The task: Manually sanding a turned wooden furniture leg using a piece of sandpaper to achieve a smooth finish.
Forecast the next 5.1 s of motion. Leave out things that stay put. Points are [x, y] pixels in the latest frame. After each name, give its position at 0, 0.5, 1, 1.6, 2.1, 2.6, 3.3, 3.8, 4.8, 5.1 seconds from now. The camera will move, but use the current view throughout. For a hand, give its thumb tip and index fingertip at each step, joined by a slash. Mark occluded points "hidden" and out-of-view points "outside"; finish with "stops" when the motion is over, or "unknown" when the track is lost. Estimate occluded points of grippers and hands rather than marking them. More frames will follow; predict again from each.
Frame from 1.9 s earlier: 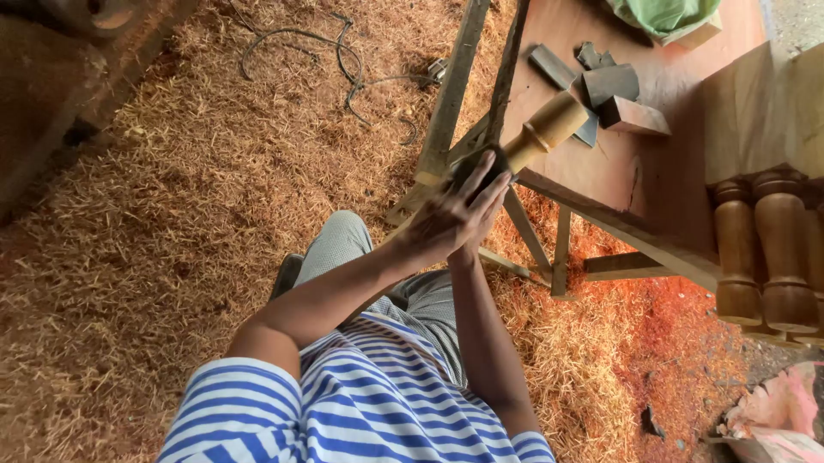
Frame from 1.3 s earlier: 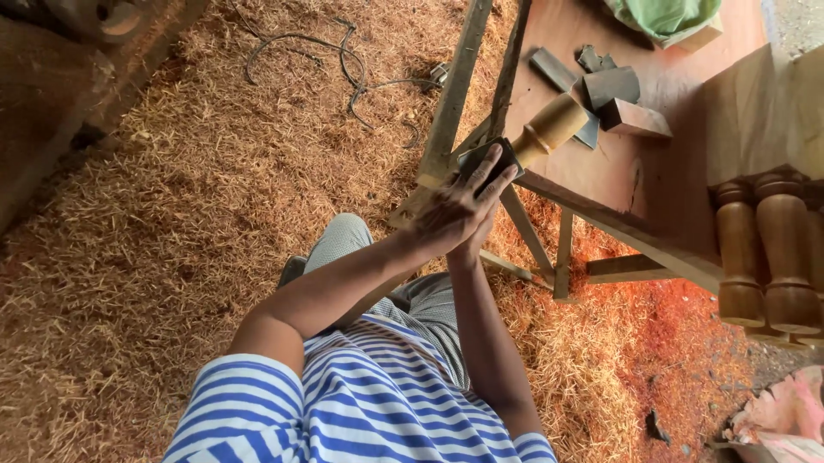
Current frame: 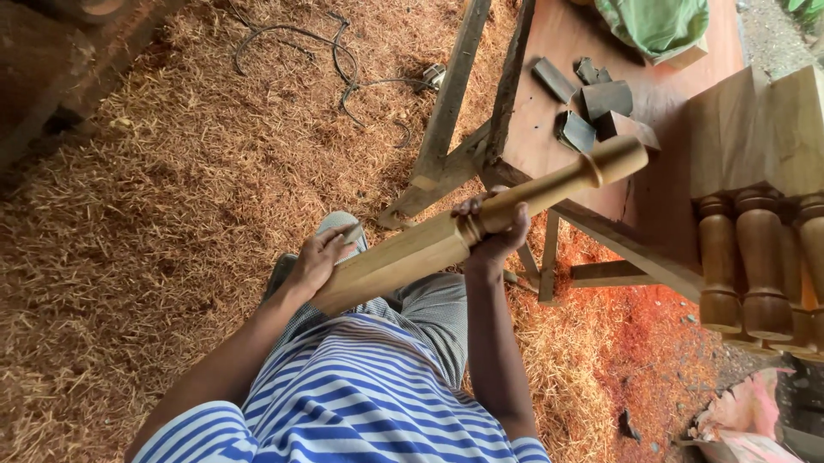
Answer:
turned wooden furniture leg: [479, 224] [498, 227] [478, 231] [538, 249] [526, 253] [525, 239] [519, 225] [510, 216] stops
folded dark sandpaper piece: [345, 234] hidden hidden [352, 228] [393, 194] [425, 187] [554, 116] [566, 112] [575, 115] [551, 111]
left hand: [344, 239]/[354, 228] [317, 230]/[333, 227] [306, 237]/[320, 233] [335, 224]/[352, 223] [373, 199]/[388, 190] [403, 191]/[416, 185] [549, 145]/[568, 123] [540, 148]/[580, 140] [549, 146]/[582, 133] [531, 147]/[565, 129]
right hand: [522, 206]/[492, 191] [577, 234]/[526, 201] [613, 235]/[571, 195] [683, 250]/[661, 197] [598, 199]/[614, 174] [613, 169]/[580, 163] [550, 165]/[564, 154] [519, 162]/[569, 150] [507, 168]/[544, 154] [515, 167]/[552, 154]

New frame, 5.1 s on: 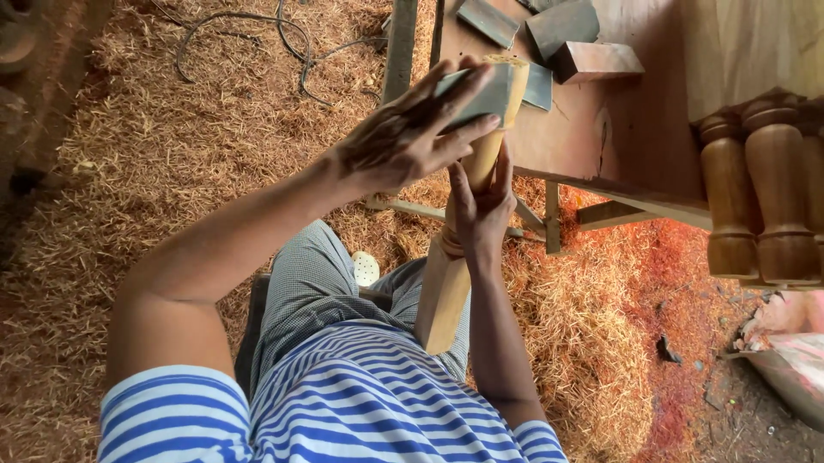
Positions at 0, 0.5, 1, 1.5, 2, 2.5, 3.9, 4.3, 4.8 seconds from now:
turned wooden furniture leg: [465, 216] [462, 213] [463, 215] [465, 215] [480, 206] stops
folded dark sandpaper piece: [476, 95] [489, 95] [504, 95] [468, 94] [485, 81] [494, 88] [516, 83] [496, 85] [515, 85]
left hand: [465, 141]/[496, 117] [471, 129]/[501, 113] [489, 136]/[522, 117] [461, 142]/[494, 119] [471, 135]/[504, 111] [477, 121]/[519, 112] [496, 121]/[534, 104] [487, 125]/[520, 108] [498, 119]/[528, 99]
right hand: [454, 166]/[498, 136] [451, 168]/[497, 136] [452, 171]/[496, 139] [474, 205]/[487, 165] [474, 186]/[481, 177] [472, 186]/[478, 183] [456, 182]/[478, 174] stops

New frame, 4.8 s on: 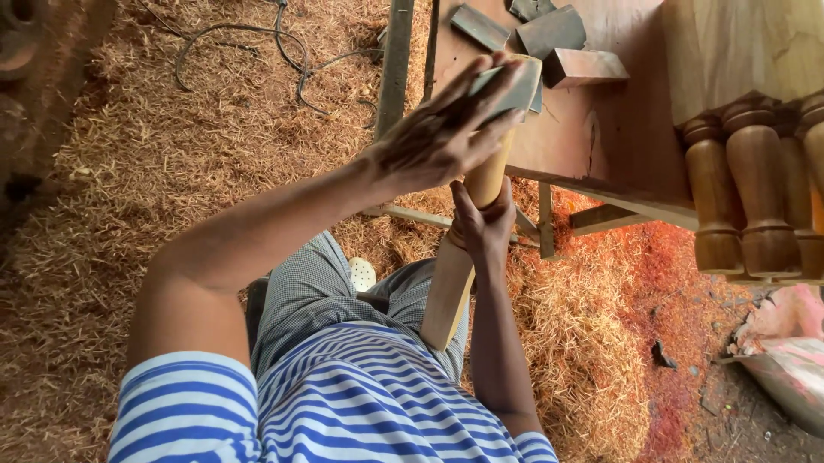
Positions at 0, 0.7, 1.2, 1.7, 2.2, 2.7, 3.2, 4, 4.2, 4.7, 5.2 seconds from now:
folded dark sandpaper piece: [506, 89] [475, 92] [508, 90] [453, 75] [472, 80] [530, 80] [506, 88] [526, 85] [488, 91] [520, 88] [493, 89]
left hand: [490, 122]/[519, 102] [474, 134]/[505, 113] [498, 139]/[521, 111] [435, 106]/[481, 103] [463, 117]/[493, 103] [501, 129]/[533, 101] [497, 122]/[540, 103] [518, 120]/[534, 78] [470, 116]/[511, 105] [503, 126]/[528, 104] [489, 142]/[512, 118]
right hand: [456, 185]/[474, 176] [454, 185]/[473, 176] [455, 187]/[470, 183] [473, 201]/[464, 180] [457, 187]/[470, 184] [453, 188]/[473, 171] [451, 191]/[474, 181] [446, 192]/[471, 185] stops

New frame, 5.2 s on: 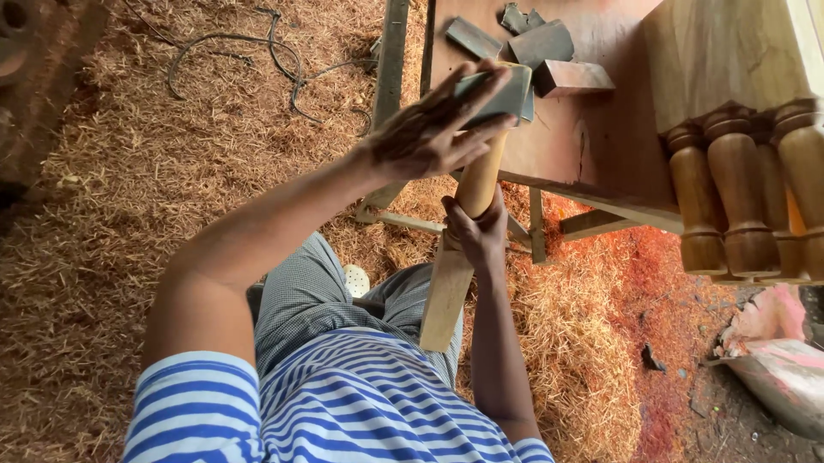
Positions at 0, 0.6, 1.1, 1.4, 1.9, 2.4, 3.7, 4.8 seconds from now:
folded dark sandpaper piece: [494, 95] [488, 96] [468, 98] [463, 97] [470, 95] [535, 93] [523, 95] [416, 86]
left hand: [489, 147]/[513, 123] [483, 150]/[504, 122] [460, 129]/[492, 120] [441, 121]/[486, 119] [457, 122]/[490, 121] [521, 128]/[534, 108] [517, 125]/[523, 111] [427, 120]/[446, 97]
right hand: [447, 199]/[466, 185] [448, 199]/[469, 186] [448, 198]/[465, 181] [483, 212]/[454, 180] [454, 197]/[474, 187] [446, 194]/[476, 191] [442, 197]/[470, 191] [459, 222]/[445, 195]

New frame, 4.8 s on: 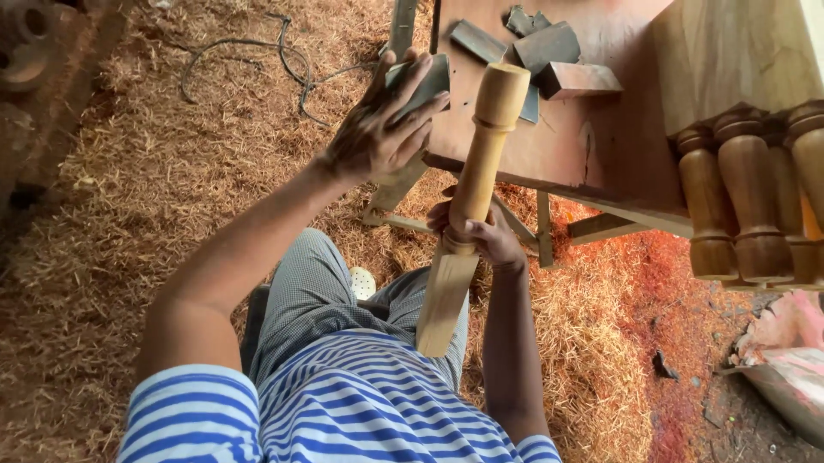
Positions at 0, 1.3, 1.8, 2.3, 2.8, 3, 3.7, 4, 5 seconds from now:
folded dark sandpaper piece: [420, 85] [495, 96] [363, 81] [420, 94] [446, 90] [461, 108] [447, 96] [455, 126] [495, 163]
left hand: [431, 119]/[450, 97] [493, 123]/[499, 96] [377, 103]/[404, 81] [463, 120]/[458, 102] [480, 144]/[481, 128] [490, 167]/[503, 142] [455, 142]/[455, 115] [442, 134]/[437, 96] [480, 175]/[502, 162]
right hand: [462, 222]/[449, 195] [435, 208]/[458, 194] [437, 208]/[457, 189] [433, 211]/[452, 195] [452, 231]/[459, 207] [450, 244]/[456, 219] [462, 220]/[471, 207] [456, 207]/[471, 188] [506, 168]/[494, 190]

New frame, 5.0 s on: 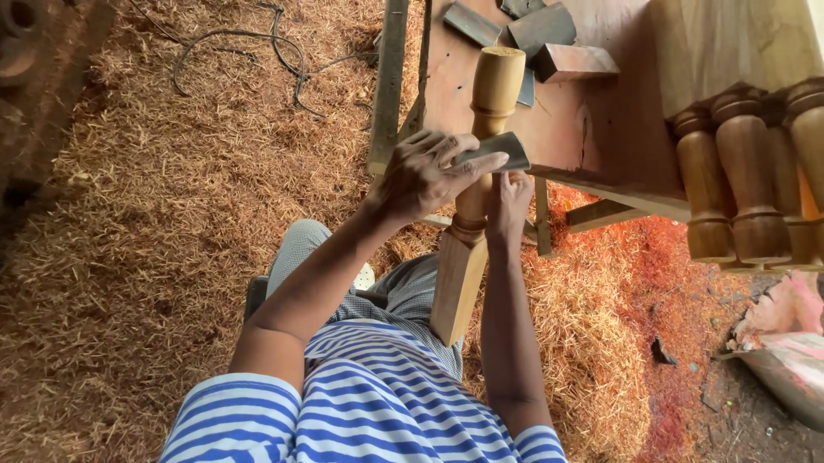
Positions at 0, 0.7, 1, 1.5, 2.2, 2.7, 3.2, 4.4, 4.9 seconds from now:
folded dark sandpaper piece: [493, 154] [501, 119] [500, 116] [534, 116] [538, 122] [508, 130] [507, 113] [492, 117] [528, 118]
left hand: [478, 167]/[500, 153] [503, 130]/[506, 109] [495, 127]/[507, 116] [514, 129]/[525, 104] [512, 124]/[523, 99] [505, 137]/[512, 129] [498, 121]/[507, 115] [487, 125]/[495, 119] [498, 127]/[508, 102]
right hand: [504, 160]/[493, 183] [481, 165]/[478, 165] [476, 164]/[475, 164] [471, 168]/[478, 171] [466, 175]/[483, 171] [477, 171]/[477, 177] [454, 208]/[462, 188] [444, 201]/[464, 187] [442, 203]/[464, 179]

